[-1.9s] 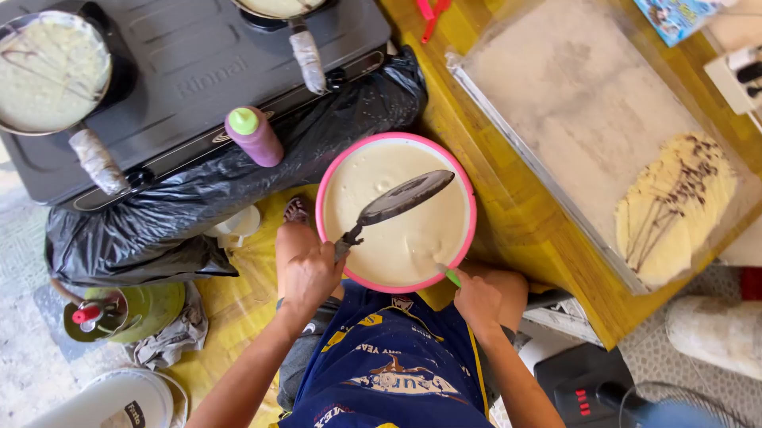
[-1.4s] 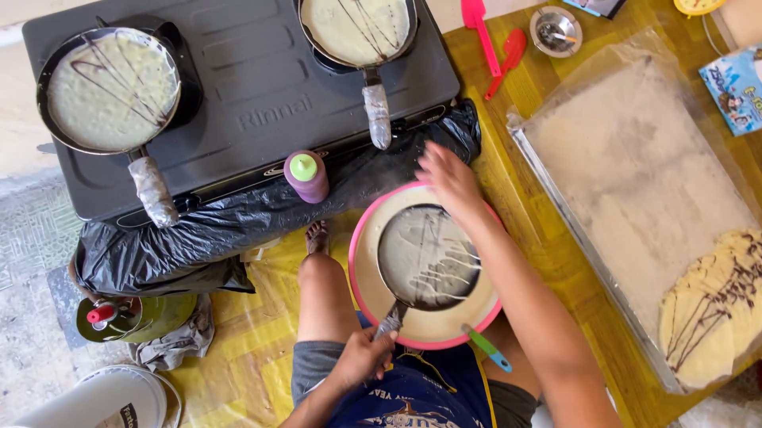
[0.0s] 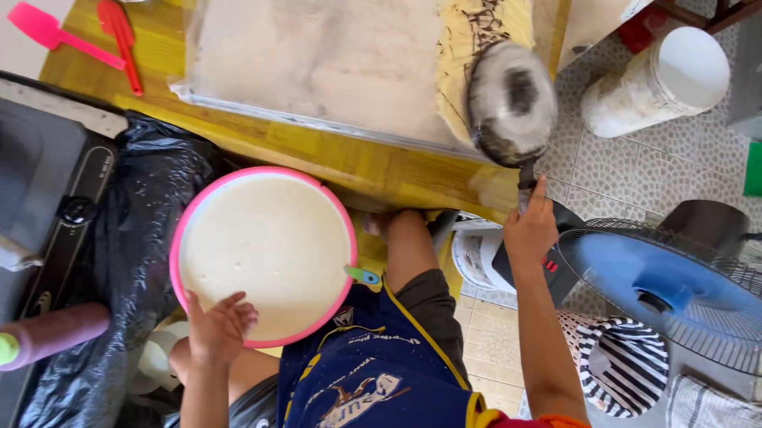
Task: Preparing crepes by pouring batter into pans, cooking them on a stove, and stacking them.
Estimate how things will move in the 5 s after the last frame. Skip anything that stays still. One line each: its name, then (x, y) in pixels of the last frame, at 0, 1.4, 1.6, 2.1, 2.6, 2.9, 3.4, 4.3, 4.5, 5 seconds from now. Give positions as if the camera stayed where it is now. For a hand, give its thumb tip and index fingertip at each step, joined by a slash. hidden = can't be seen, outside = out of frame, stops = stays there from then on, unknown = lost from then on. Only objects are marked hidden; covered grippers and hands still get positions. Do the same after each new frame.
black crepe pan with wrapped handle: (512, 103) (83, 229) (105, 226) outside outside (514, 2) (464, 7) (201, 159) (137, 196) outside
chocolate-striped crepe: outside outside (482, 73) (485, 89) (486, 82) (484, 89) (480, 80) stops
left hand: (183, 294)/(243, 295) (239, 343)/(236, 333) (266, 341)/(250, 336) (447, 98)/(431, 65) (460, 92)/(463, 59) (459, 87)/(456, 59) (451, 105)/(440, 76) (332, 292)/(308, 274) (307, 325)/(288, 327) outside
right hand: (517, 209)/(546, 177) (407, 149)/(408, 137) (496, 83)/(499, 73) (483, 90)/(489, 84) (505, 92)/(508, 73) (499, 87)/(499, 71) (527, 127)/(532, 136) (522, 117)/(530, 123) (526, 117)/(535, 114) (473, 125)/(490, 105)

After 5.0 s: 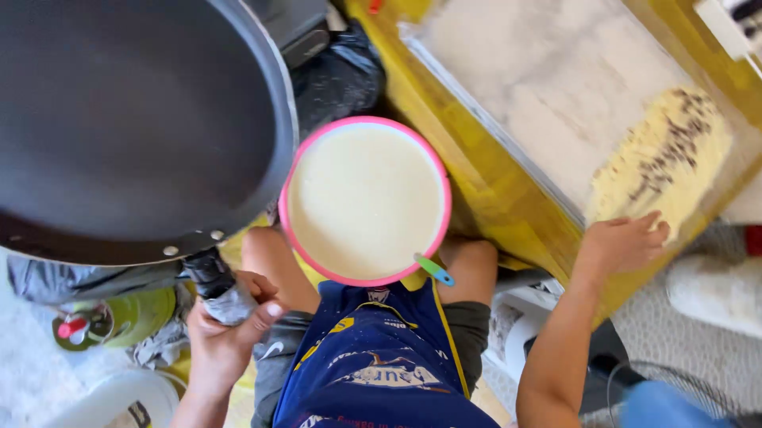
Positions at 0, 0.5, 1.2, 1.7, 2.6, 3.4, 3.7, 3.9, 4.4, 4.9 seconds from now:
black crepe pan with wrapped handle: (125, 119) outside (391, 233) (384, 221) (120, 201) (320, 183) (323, 174) (337, 185) (319, 167) (353, 146)
ladle with green handle: (432, 269) (432, 269) (432, 269) (432, 269) hidden (463, 212) (445, 226) (422, 216) (411, 186) (400, 215)
purple squeeze bottle with green cap: (194, 140) (237, 126) (442, 224) (458, 244) hidden (192, 148) stops
left hand: (281, 309)/(259, 298) (108, 396)/(113, 401) (366, 311)/(357, 322) (360, 308)/(358, 315) (209, 328)/(208, 314) (290, 266)/(264, 272) (295, 247)/(272, 258) (306, 245)/(303, 262) (295, 245)/(308, 264) (346, 233)/(354, 252)
right hand: (630, 219)/(658, 214) (181, 159)/(221, 121) (433, 262)/(450, 223) (428, 274)/(464, 233) (239, 207)/(260, 154) (500, 226)/(504, 233) (486, 258)/(493, 241) (475, 258)/(478, 231) (465, 238)/(462, 209) (460, 273)/(455, 245)

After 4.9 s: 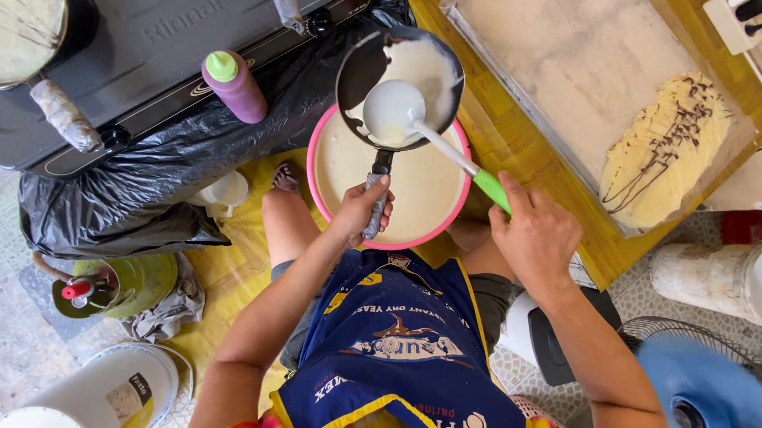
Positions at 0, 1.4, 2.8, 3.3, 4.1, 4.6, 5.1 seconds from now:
black crepe pan with wrapped handle: (399, 89) (402, 142) (373, 116) (316, 42) outside hidden hidden
black crepe pan with wrapped handle: (26, 36) (26, 36) (26, 36) outside (525, 107) outside (750, 74)
ladle with green handle: (450, 151) (499, 166) hidden hidden (464, 229) stops
left hand: (387, 176)/(391, 197) (360, 219)/(335, 219) (356, 204)/(340, 210) (234, 153)/(247, 160) (57, 65)/(113, 83) unknown
right hand: (505, 207)/(504, 177) (524, 212)/(532, 196) (353, 214)/(375, 223) outside (550, 217)/(517, 203) (699, 168)/(724, 165) (734, 155)/outside

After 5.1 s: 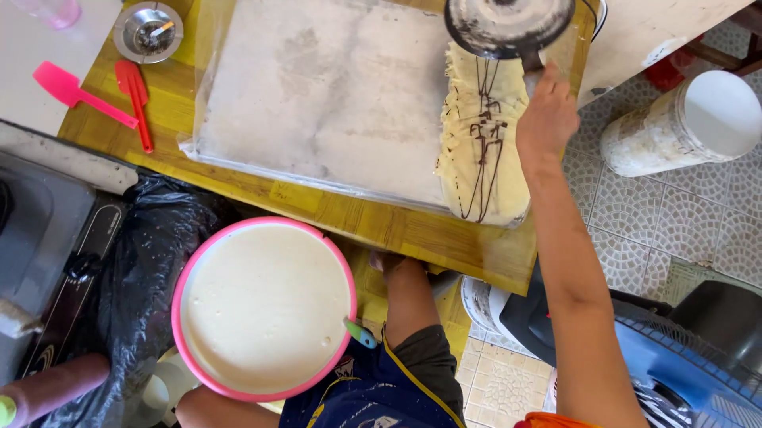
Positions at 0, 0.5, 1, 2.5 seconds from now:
black crepe pan with wrapped handle: (510, 19) (124, 214) outside (163, 341)
purple squeeze bottle with green cap: (54, 389) (54, 389) (47, 393) (142, 369)
right hand: (545, 109)/(557, 61) (247, 325)/(233, 369) (61, 427)/(63, 353) (167, 365)/(162, 309)

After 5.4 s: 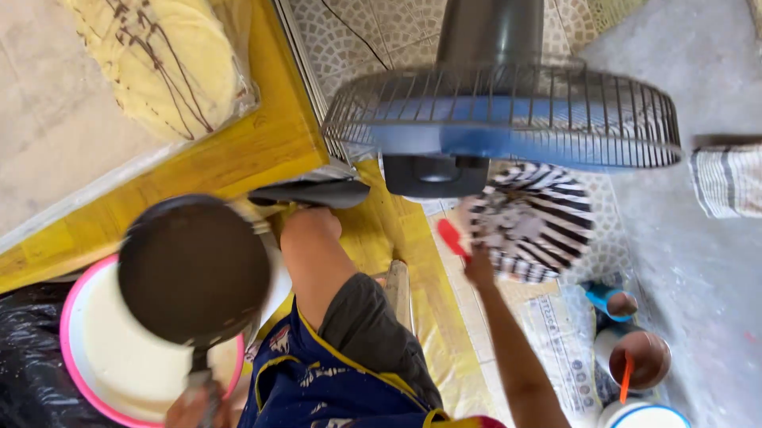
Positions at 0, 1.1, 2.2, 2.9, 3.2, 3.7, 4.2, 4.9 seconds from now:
black crepe pan with wrapped handle: (194, 270) (391, 273) outside outside outside (48, 412) outside (24, 424)
ladle with green handle: (227, 301) (227, 301) (227, 301) (190, 275) (126, 287) (71, 366) outside (25, 357)
red spatula: (454, 241) (535, 236) outside hidden hidden hidden outside outside
left hand: (208, 383)/(221, 389) (331, 359)/(342, 380) outside outside outside outside outside outside
right hand: (465, 254)/(469, 242) (524, 274)/(532, 264) outside (181, 278)/(181, 277) (104, 286)/(110, 279) (80, 375)/(37, 374) outside (53, 377)/(3, 374)

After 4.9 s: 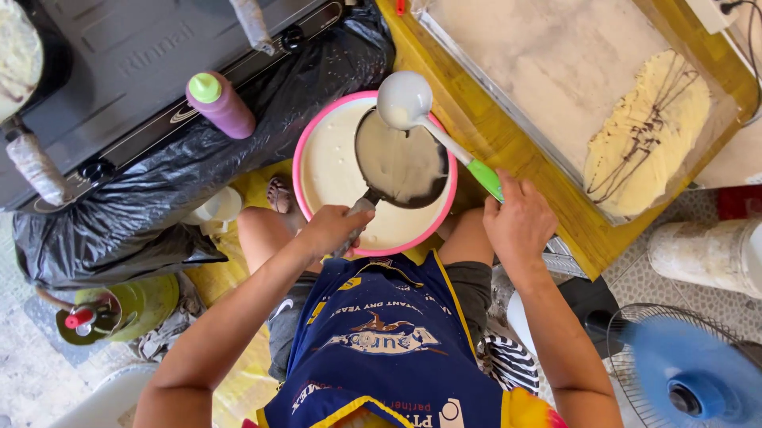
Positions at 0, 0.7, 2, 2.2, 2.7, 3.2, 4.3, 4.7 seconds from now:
black crepe pan with wrapped handle: (251, 24) (251, 24) (251, 24) (251, 24) outside outside outside outside
black crepe pan with wrapped handle: (401, 157) (404, 149) (382, 150) (363, 134) (337, 66) outside hidden hidden
ladle with green handle: (452, 146) (478, 136) (434, 233) (436, 233) (445, 239) stops
left hand: (373, 215)/(363, 230) (364, 228)/(362, 239) (327, 211)/(313, 212) (333, 214)/(316, 217) (330, 155)/(333, 173) outside/(264, 5) (333, 171)/(356, 199) (513, 199)/(472, 147)
right hand: (495, 198)/(500, 172) (516, 199)/(528, 179) (428, 242)/(423, 225) (426, 206)/(434, 218) outside (527, 150)/(500, 131) (682, 173)/(725, 146) (509, 139)/(491, 186)

